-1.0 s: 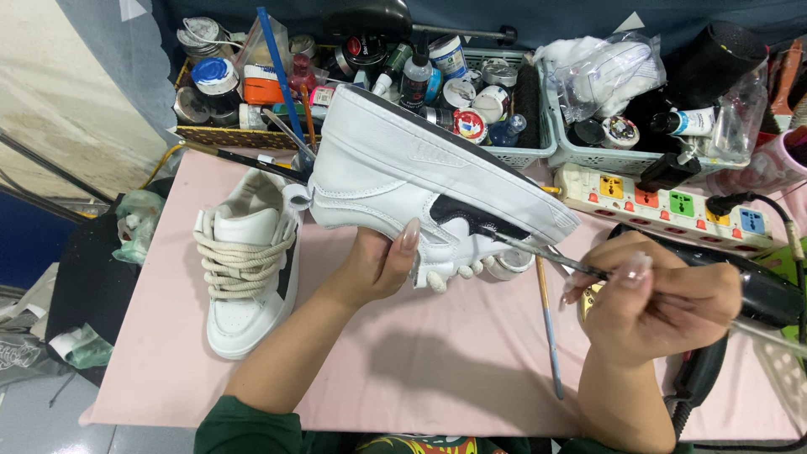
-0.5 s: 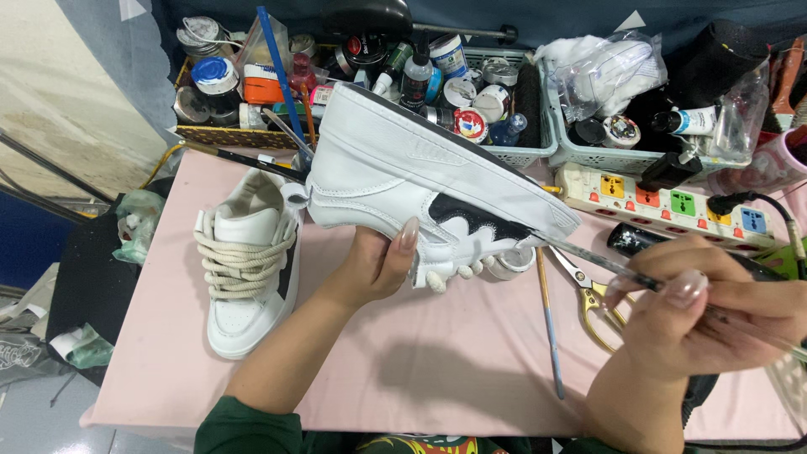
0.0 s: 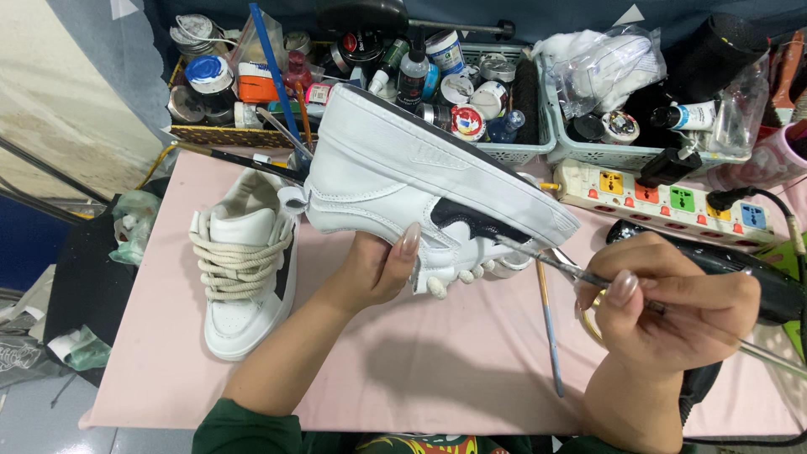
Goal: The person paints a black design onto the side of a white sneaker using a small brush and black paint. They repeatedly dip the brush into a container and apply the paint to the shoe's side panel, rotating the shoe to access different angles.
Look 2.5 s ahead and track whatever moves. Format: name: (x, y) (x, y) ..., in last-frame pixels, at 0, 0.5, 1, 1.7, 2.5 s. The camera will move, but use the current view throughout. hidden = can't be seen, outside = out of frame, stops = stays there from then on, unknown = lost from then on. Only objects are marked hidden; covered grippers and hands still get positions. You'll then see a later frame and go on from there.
small paintbrush with clear handle: (652, 304) (646, 299) (654, 299) (662, 311) (660, 325)

